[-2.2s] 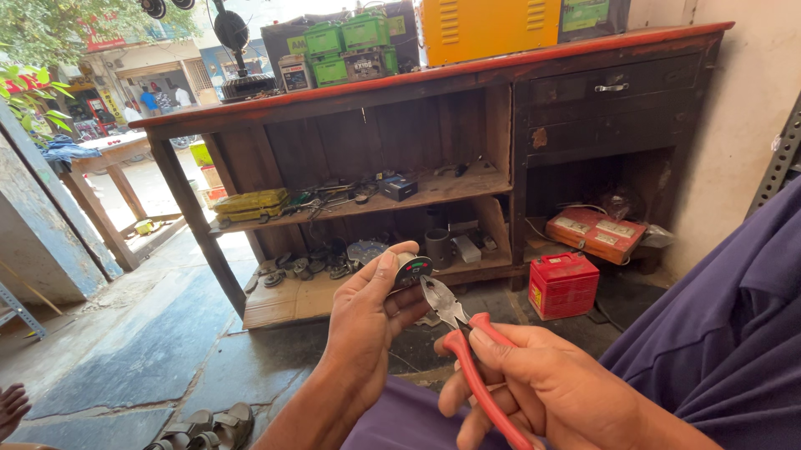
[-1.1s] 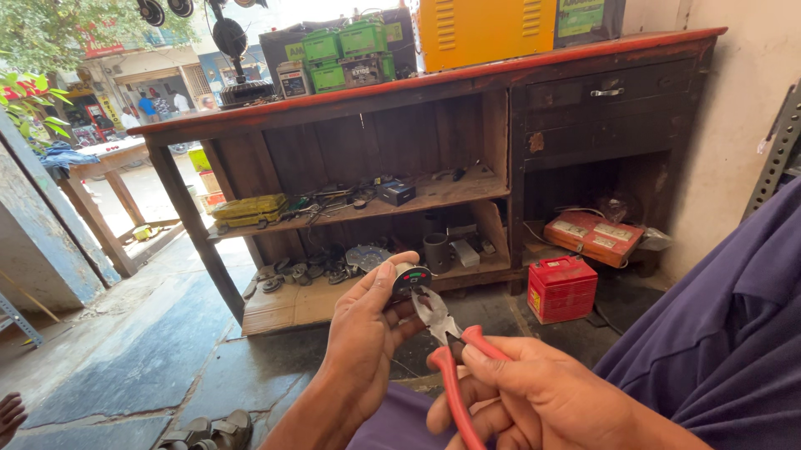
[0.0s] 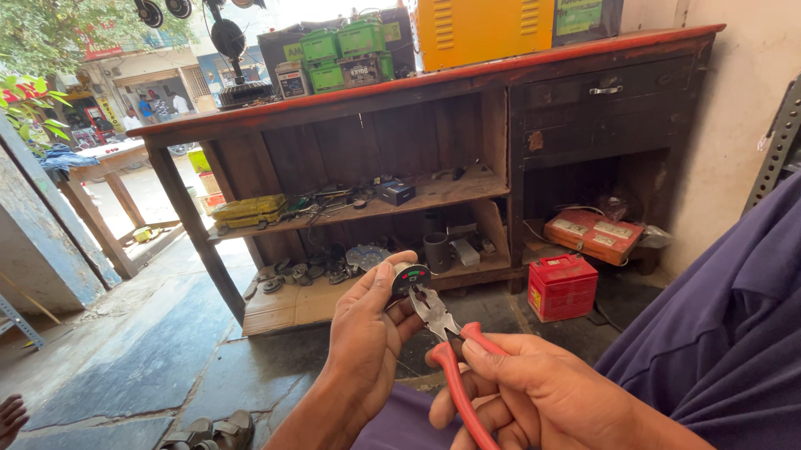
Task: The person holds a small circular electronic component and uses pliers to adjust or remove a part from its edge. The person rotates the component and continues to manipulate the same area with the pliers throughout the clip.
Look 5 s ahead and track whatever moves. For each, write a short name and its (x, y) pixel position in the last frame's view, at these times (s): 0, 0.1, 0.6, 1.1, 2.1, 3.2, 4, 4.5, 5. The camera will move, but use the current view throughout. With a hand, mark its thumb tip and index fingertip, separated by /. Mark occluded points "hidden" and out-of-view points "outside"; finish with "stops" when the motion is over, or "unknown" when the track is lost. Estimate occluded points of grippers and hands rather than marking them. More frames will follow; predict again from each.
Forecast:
right hand: (471, 342)/(435, 357) (469, 341)/(435, 361) (473, 340)/(436, 353) (474, 343)/(445, 365) (472, 335)/(440, 355) (482, 337)/(454, 360) (473, 337)/(443, 357) stops

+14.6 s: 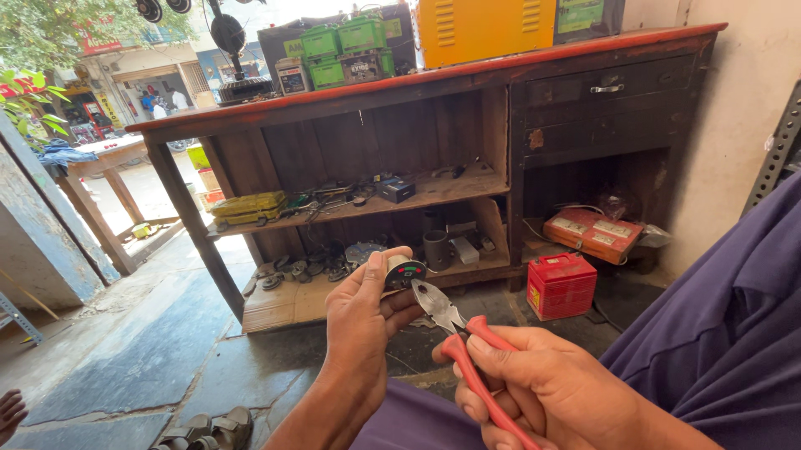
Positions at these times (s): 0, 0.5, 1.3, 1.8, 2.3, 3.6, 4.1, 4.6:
red-handled pliers: (471, 346) (455, 351) (467, 349) (458, 351) (467, 349) (454, 349) (455, 344) (461, 346)
right hand: (471, 336)/(447, 356) (464, 340)/(435, 359) (471, 338)/(444, 359) (465, 334)/(437, 356) (470, 332)/(446, 358) (468, 335)/(433, 356) (471, 330)/(430, 345) (473, 328)/(435, 347)

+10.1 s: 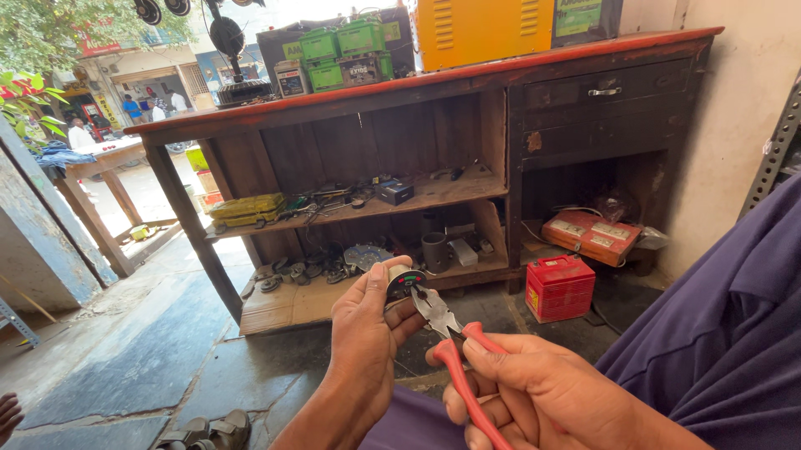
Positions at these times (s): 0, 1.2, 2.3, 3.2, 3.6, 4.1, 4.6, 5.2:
right hand: (474, 337)/(441, 357) (469, 352)/(443, 369) (472, 355)/(452, 372) (472, 337)/(443, 363) (476, 341)/(446, 361) (477, 341)/(447, 362) (479, 342)/(446, 361) (470, 342)/(454, 367)

